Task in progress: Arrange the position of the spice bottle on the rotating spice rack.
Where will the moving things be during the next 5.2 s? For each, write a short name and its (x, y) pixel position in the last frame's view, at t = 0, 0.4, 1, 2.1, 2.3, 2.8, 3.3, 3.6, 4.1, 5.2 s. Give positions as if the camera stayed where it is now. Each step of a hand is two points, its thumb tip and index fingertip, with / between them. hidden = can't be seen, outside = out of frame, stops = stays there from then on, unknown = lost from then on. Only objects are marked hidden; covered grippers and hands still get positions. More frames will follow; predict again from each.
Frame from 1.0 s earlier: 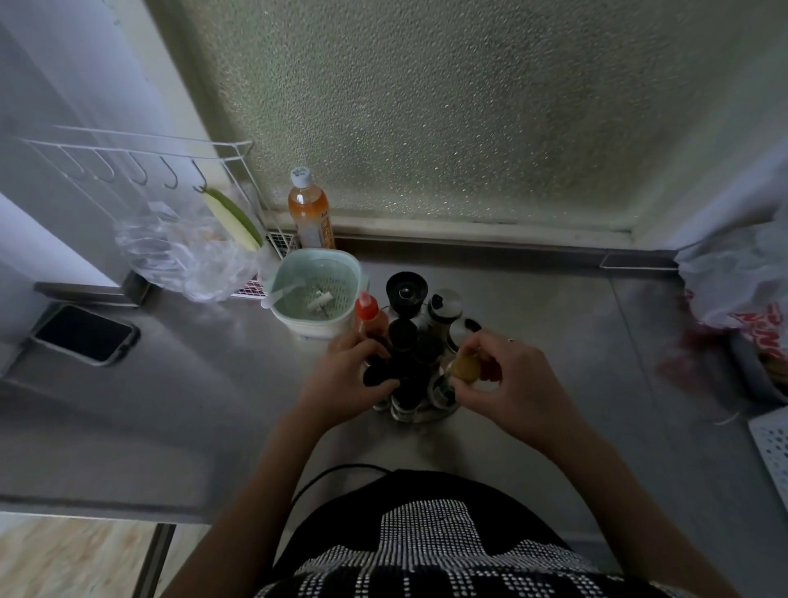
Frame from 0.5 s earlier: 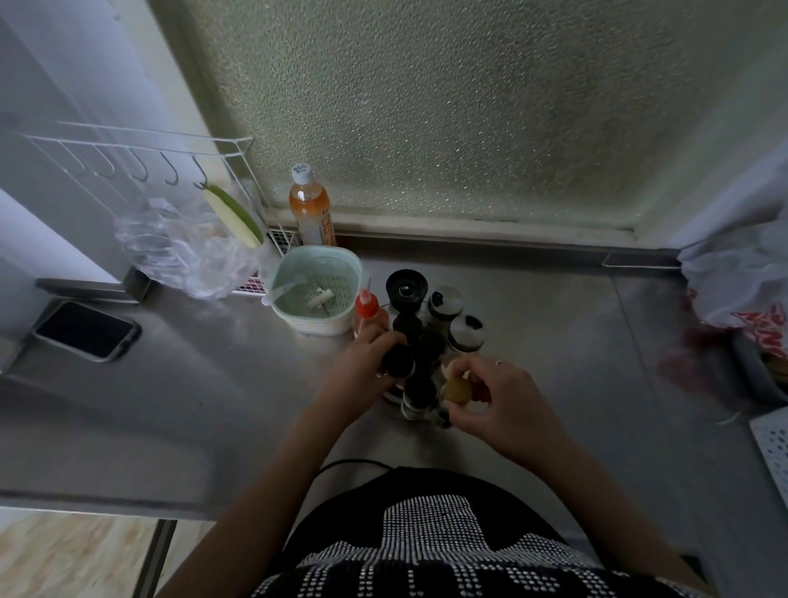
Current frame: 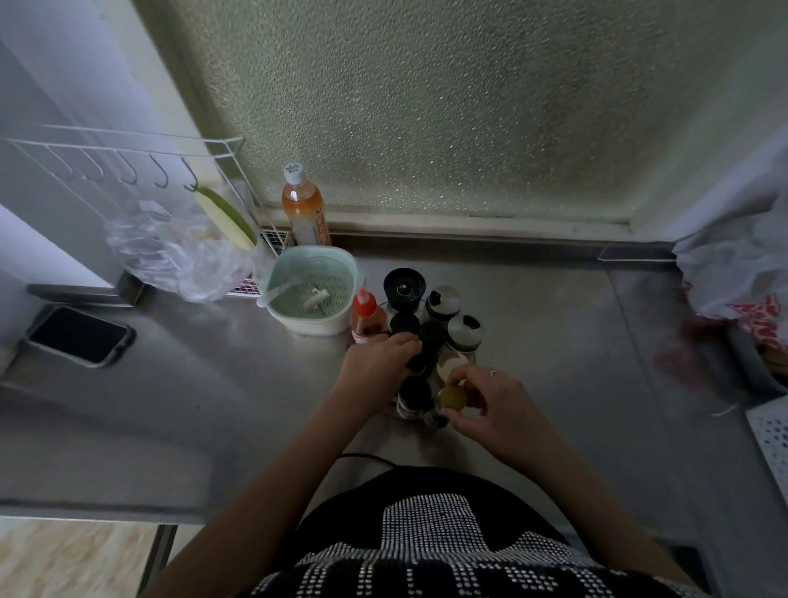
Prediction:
round rotating spice rack with bottles: (414, 364) (414, 364) (414, 364) (409, 363) (409, 363) (409, 363) (408, 363) (409, 363) (410, 356) (412, 341)
small yellow-capped bottle: (454, 397) (458, 393) (450, 385) (425, 376) (432, 382) (439, 381) (468, 350) stops
black-capped dark spice bottle: (408, 363) (403, 367) (366, 371) (382, 385) (389, 385) (400, 395) (416, 392) (416, 392) (416, 392) hidden
left hand: (405, 365)/(420, 341) (406, 383)/(411, 367) (380, 379)/(363, 345) (393, 405)/(375, 378) (392, 406)/(378, 380) (408, 411)/(390, 397) (415, 410)/(401, 383) (419, 413)/(401, 383) (434, 402)/(411, 378) (410, 399)/(405, 404)
right hand: (443, 411)/(448, 385) (447, 407)/(452, 383) (435, 400)/(443, 377) (418, 392)/(434, 360) (425, 401)/(444, 361) (422, 393)/(439, 371) (461, 366)/(476, 346) (462, 401)/(464, 405) (446, 424)/(432, 411) (448, 381)/(441, 373)

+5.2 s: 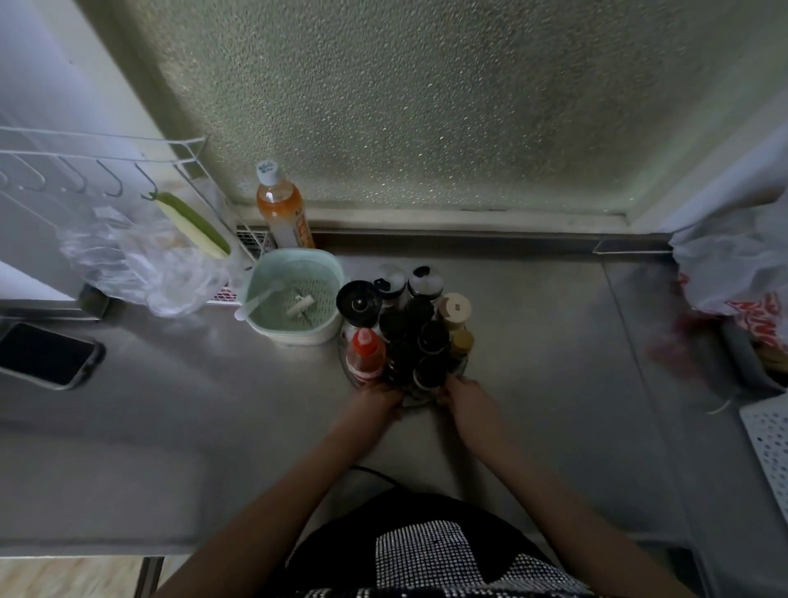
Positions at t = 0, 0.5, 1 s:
round rotating spice rack with bottles: (404, 350) (408, 289) (409, 288)
left hand: (403, 413)/(398, 416) (391, 338)/(399, 334) (392, 339)/(395, 315)
right hand: (442, 392)/(434, 382) (436, 330)/(433, 331) (434, 334)/(428, 334)

